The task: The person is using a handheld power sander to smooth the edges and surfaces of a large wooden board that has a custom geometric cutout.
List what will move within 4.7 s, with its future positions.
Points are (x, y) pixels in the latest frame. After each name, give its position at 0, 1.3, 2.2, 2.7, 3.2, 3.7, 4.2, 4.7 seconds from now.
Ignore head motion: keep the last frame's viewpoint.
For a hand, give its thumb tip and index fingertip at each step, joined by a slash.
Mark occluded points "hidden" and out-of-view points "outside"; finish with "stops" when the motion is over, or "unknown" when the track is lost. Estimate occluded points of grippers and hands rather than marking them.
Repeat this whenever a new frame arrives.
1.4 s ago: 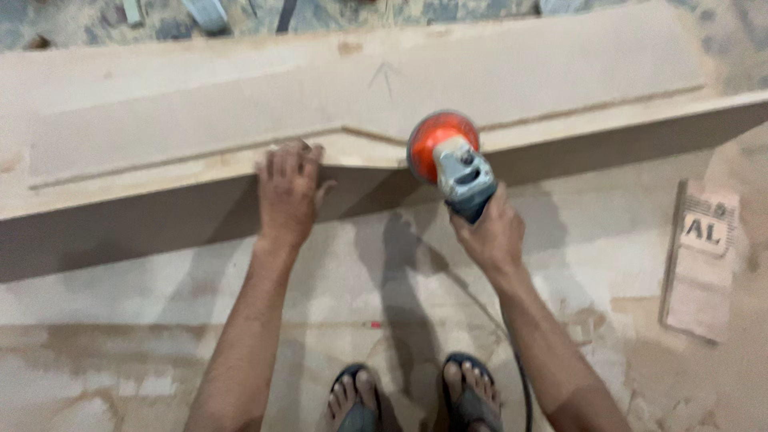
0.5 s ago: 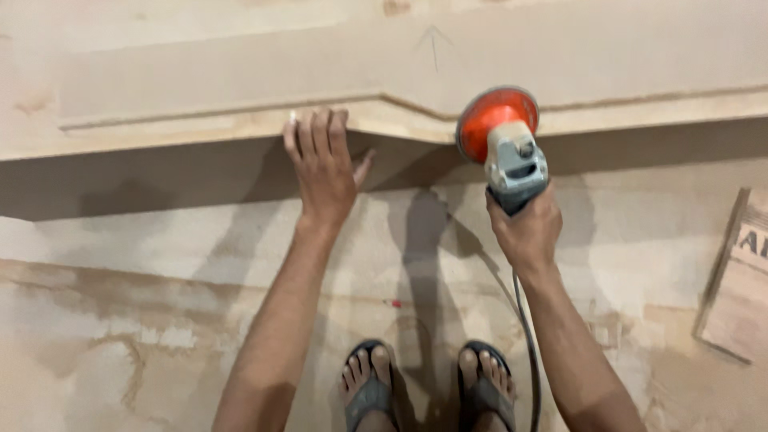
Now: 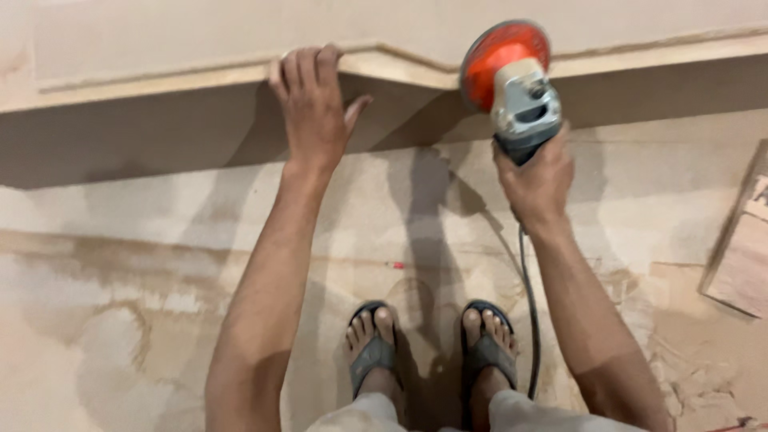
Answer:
power sander with orange disc: (520, 98) (539, 38) (546, 40) (674, 87) (687, 147) (607, 108) (501, 107) (493, 103)
left hand: (371, 99)/(338, 50) (381, 96)/(337, 63) (426, 101)/(421, 77) (394, 116)/(363, 75) (386, 104)/(358, 68) (373, 89)/(370, 65) (388, 101)/(385, 66) (384, 103)/(386, 71)
right hand: (495, 141)/(547, 117) (521, 84)/(573, 56) (522, 83)/(571, 52) (611, 111)/(651, 92) (699, 153)/(669, 140) (559, 148)/(583, 127) (494, 161)/(553, 86) (489, 159)/(543, 82)

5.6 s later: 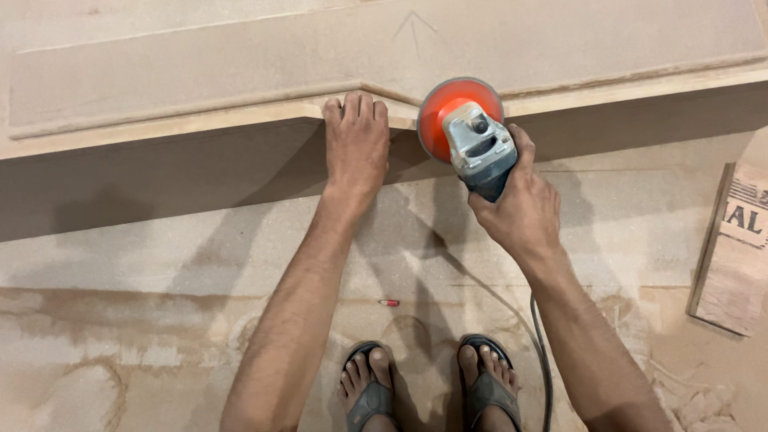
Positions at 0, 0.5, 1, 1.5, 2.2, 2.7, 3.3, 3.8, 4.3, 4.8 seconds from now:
power sander with orange disc: (475, 142) (506, 142) (537, 135) (478, 138) (476, 140) (481, 140) (538, 136) (596, 142) (495, 145) (471, 140)
left hand: (374, 138)/(374, 111) (385, 146)/(373, 114) (384, 145)/(371, 112) (386, 144)/(375, 112) (386, 145)/(375, 114) (387, 145)/(374, 117) (381, 146)/(372, 118) (373, 132)/(377, 94) (380, 140)/(373, 109) (382, 132)/(378, 113)
right hand: (474, 193)/(521, 124) (502, 193)/(556, 128) (524, 189)/(581, 129) (474, 189)/(523, 122) (470, 191)/(519, 128) (475, 189)/(528, 126) (523, 180)/(586, 124) (568, 177)/(624, 150) (484, 196)/(522, 173) (467, 193)/(504, 166)

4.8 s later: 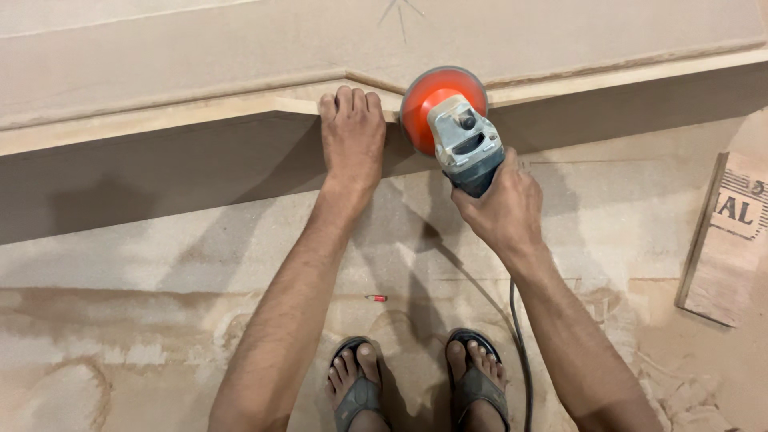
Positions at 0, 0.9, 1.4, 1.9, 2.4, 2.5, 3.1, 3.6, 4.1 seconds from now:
power sander with orange disc: (462, 134) (583, 138) (624, 146) (487, 148) (449, 149) (466, 147) (569, 142) (470, 134) (507, 131)
long wooden board with angled cutout: (378, 148) (379, 151) (341, 169) (346, 156) (344, 160) (344, 160) (343, 161) (350, 153) (350, 152)
left hand: (370, 125)/(366, 105) (386, 149)/(369, 112) (323, 169)/(299, 134) (355, 150)/(344, 121) (343, 154)/(345, 125) (350, 151)/(344, 124) (340, 154)/(339, 126) (356, 138)/(362, 112) (359, 143)/(360, 119)
right hand: (458, 190)/(496, 161) (559, 178)/(603, 148) (589, 188)/(633, 170) (480, 199)/(512, 182) (453, 199)/(489, 169) (466, 197)/(505, 164) (545, 184)/(579, 170) (466, 182)/(505, 158) (500, 182)/(532, 168)

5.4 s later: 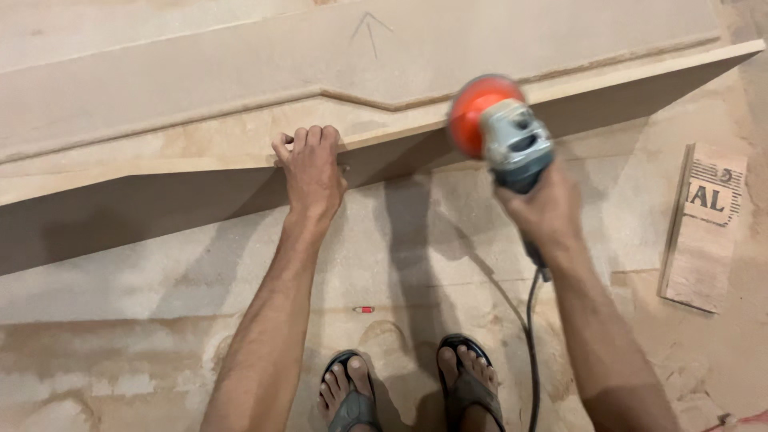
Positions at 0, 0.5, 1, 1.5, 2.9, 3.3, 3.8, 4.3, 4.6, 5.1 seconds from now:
power sander with orange disc: (510, 138) (606, 137) (500, 146) (410, 147) (429, 139) (395, 139) (474, 137) (547, 131) (413, 155) (576, 131)
long wooden board with angled cutout: (324, 176) (315, 180) (297, 181) (295, 172) (290, 171) (296, 169) (291, 173) (288, 173) (287, 179) (278, 182)
left hand: (333, 168)/(333, 142) (332, 172)/(324, 151) (320, 175)/(309, 143) (322, 161)/(316, 134) (323, 158)/(309, 125) (317, 154)/(307, 105) (327, 159)/(311, 129) (325, 165)/(310, 135) (326, 166)/(311, 136) (321, 167)/(302, 138)
right hand: (495, 186)/(532, 153) (575, 174)/(615, 156) (487, 195)/(520, 168) (414, 192)/(448, 171) (427, 187)/(461, 162) (399, 189)/(431, 166) (468, 185)/(501, 159) (524, 176)/(557, 151) (420, 202)/(453, 176) (549, 167)/(574, 157)

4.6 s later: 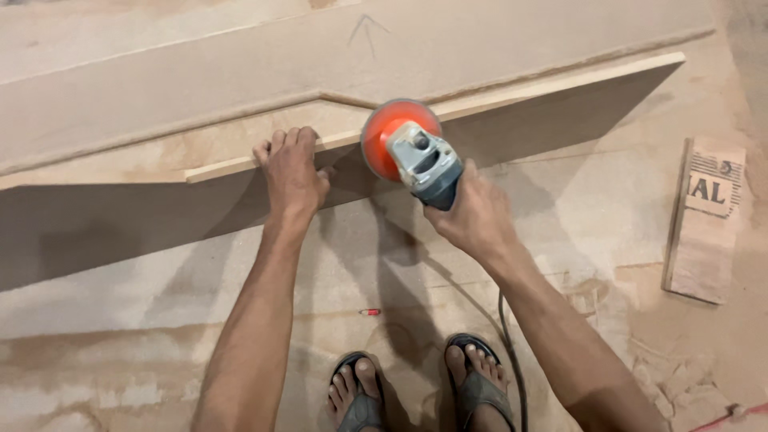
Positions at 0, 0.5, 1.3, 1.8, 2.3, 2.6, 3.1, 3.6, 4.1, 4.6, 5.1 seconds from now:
power sander with orange disc: (420, 157) (585, 129) (501, 143) (424, 166) (478, 152) (465, 161) (444, 177) (454, 169) (567, 145) (391, 170) (531, 143)
long wooden board with angled cutout: (295, 185) (286, 188) (264, 203) (254, 196) (241, 196) (249, 197) (235, 205) (254, 201) (252, 199) (246, 200) (245, 199)
left hand: (333, 171)/(318, 142) (328, 171)/(309, 144) (284, 183)/(277, 154) (313, 171)/(312, 143) (297, 176)/(296, 156) (351, 166)/(349, 143) (311, 183)/(301, 156) (314, 180)/(301, 154) (313, 177)/(301, 154) stops
right hand: (428, 204)/(461, 177) (558, 167)/(583, 155) (484, 190)/(519, 162) (426, 209)/(459, 186) (468, 194)/(493, 182) (366, 194)/(384, 164) (439, 224)/(461, 191) (456, 217)/(484, 190) (541, 182)/(569, 165) (403, 219)/(432, 190) (513, 185)/(546, 161)

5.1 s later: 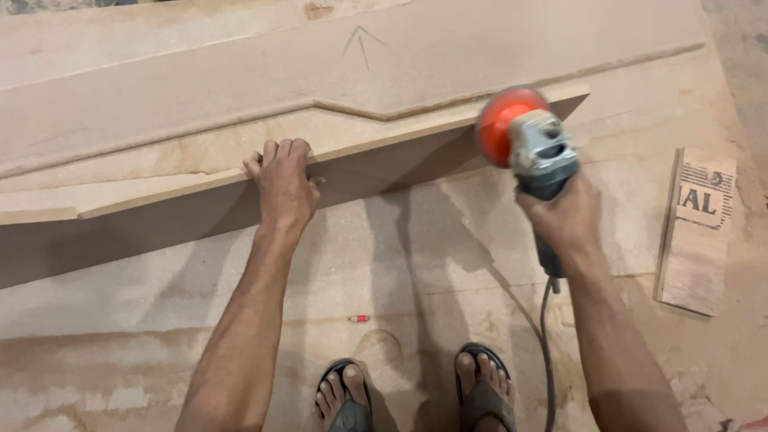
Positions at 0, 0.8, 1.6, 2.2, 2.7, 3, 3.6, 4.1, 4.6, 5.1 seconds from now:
power sander with orange disc: (536, 150) (440, 166) (597, 171) (452, 183) (476, 167) (510, 160) (549, 154) (438, 172) (463, 170) (555, 158)
long wooden board with angled cutout: (252, 203) (256, 203) (217, 224) (249, 209) (249, 208) (247, 210) (250, 209) (245, 209) (243, 214) (248, 215)
left hand: (316, 179)/(308, 158) (320, 178)/(311, 155) (265, 207)/(252, 180) (351, 178)/(339, 137) (350, 178)/(332, 149) (346, 179)/(330, 151) (342, 180)/(324, 153) (336, 184)/(322, 155) (335, 185)/(319, 158) (337, 187)/(321, 162)
right hand: (518, 191)/(551, 168) (440, 210)/(471, 182) (565, 213)/(604, 191) (453, 228)/(484, 202) (471, 209)/(508, 193) (495, 201)/(531, 185) (527, 198)/(560, 172) (439, 219)/(468, 194) (459, 214)/(496, 198) (530, 199)/(564, 177)

